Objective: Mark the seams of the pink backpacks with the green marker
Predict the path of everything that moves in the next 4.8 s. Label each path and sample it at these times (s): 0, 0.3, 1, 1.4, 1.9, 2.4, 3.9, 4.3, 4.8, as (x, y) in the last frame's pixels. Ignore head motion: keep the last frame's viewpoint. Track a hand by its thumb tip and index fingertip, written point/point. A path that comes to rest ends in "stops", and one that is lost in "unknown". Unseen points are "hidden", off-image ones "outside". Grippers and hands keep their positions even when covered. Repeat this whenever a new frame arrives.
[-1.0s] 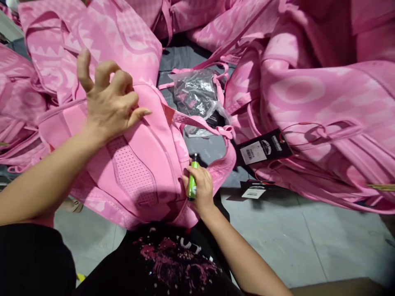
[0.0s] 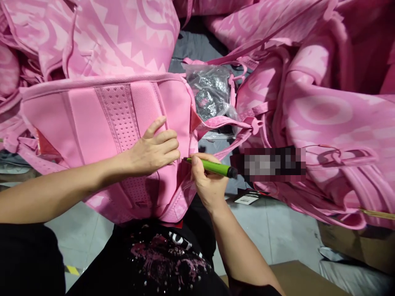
pink backpack with padded back panel: (120, 144) (122, 145) (110, 198) (140, 233) (143, 196) (150, 186) (153, 184) stops
green marker: (211, 166) (212, 167) (204, 213) (163, 207) (165, 189) (170, 162) (177, 167) (177, 168) (168, 164)
left hand: (173, 154)/(172, 158) (173, 153)/(172, 157) (163, 167)/(149, 150) (123, 173)/(120, 166) (150, 149)/(161, 101) (153, 141)/(174, 105) (156, 139)/(171, 107) (140, 140)/(160, 106) (142, 137)/(158, 107)
right hand: (191, 158)/(188, 156) (191, 156)/(187, 156) (183, 198)/(197, 175) (148, 199)/(137, 189) (150, 190)/(145, 174) (161, 166)/(154, 159) (173, 165)/(165, 156) (172, 165)/(165, 157) (162, 162)/(156, 156)

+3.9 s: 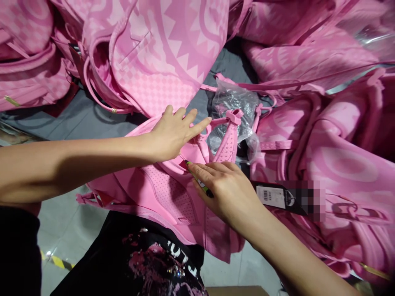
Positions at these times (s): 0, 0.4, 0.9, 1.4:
green marker: (200, 180) (201, 182) (193, 175) (192, 175)
left hand: (182, 146)/(210, 119) (167, 142)/(198, 114) (169, 140)/(196, 114) (170, 138)/(196, 115)
right hand: (197, 178)/(189, 166) (197, 177)/(190, 167) (187, 172)/(180, 163) (187, 170)/(179, 163)

